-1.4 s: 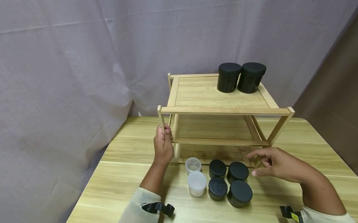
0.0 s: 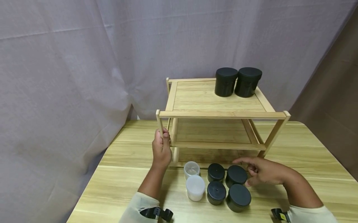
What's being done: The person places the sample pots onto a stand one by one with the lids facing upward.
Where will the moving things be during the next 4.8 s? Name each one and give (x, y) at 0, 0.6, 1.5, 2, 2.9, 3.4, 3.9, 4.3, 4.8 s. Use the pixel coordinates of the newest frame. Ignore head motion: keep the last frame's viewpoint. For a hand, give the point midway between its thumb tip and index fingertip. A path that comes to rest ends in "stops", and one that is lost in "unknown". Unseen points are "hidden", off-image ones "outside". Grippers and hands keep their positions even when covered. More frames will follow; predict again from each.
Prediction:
black lidded sample pot: (236, 175) (236, 175) (237, 174) (239, 173) (245, 170) (245, 168) (243, 170) (241, 173) (237, 174)

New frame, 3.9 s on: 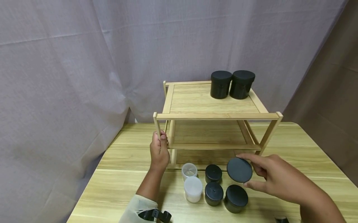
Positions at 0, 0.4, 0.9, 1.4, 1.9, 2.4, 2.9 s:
black lidded sample pot: (239, 170) (237, 173) (233, 173) (231, 166) (235, 155) (233, 126) (226, 100)
right hand: (243, 171) (241, 174) (242, 175) (243, 168) (249, 158) (250, 129) (243, 99)

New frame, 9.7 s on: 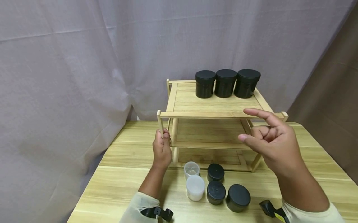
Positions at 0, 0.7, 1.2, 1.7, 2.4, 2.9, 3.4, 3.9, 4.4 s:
right hand: (248, 124) (247, 148) (249, 158) (253, 176) (255, 179) (255, 186) (250, 191) (247, 194) (246, 196)

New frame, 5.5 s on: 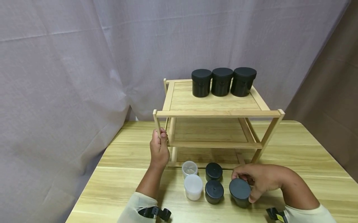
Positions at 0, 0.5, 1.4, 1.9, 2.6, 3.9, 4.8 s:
black lidded sample pot: (240, 193) (241, 191) (237, 190) (236, 187) (234, 174) (235, 154) (228, 139)
right hand: (247, 191) (246, 188) (244, 188) (242, 184) (240, 169) (240, 151) (235, 134)

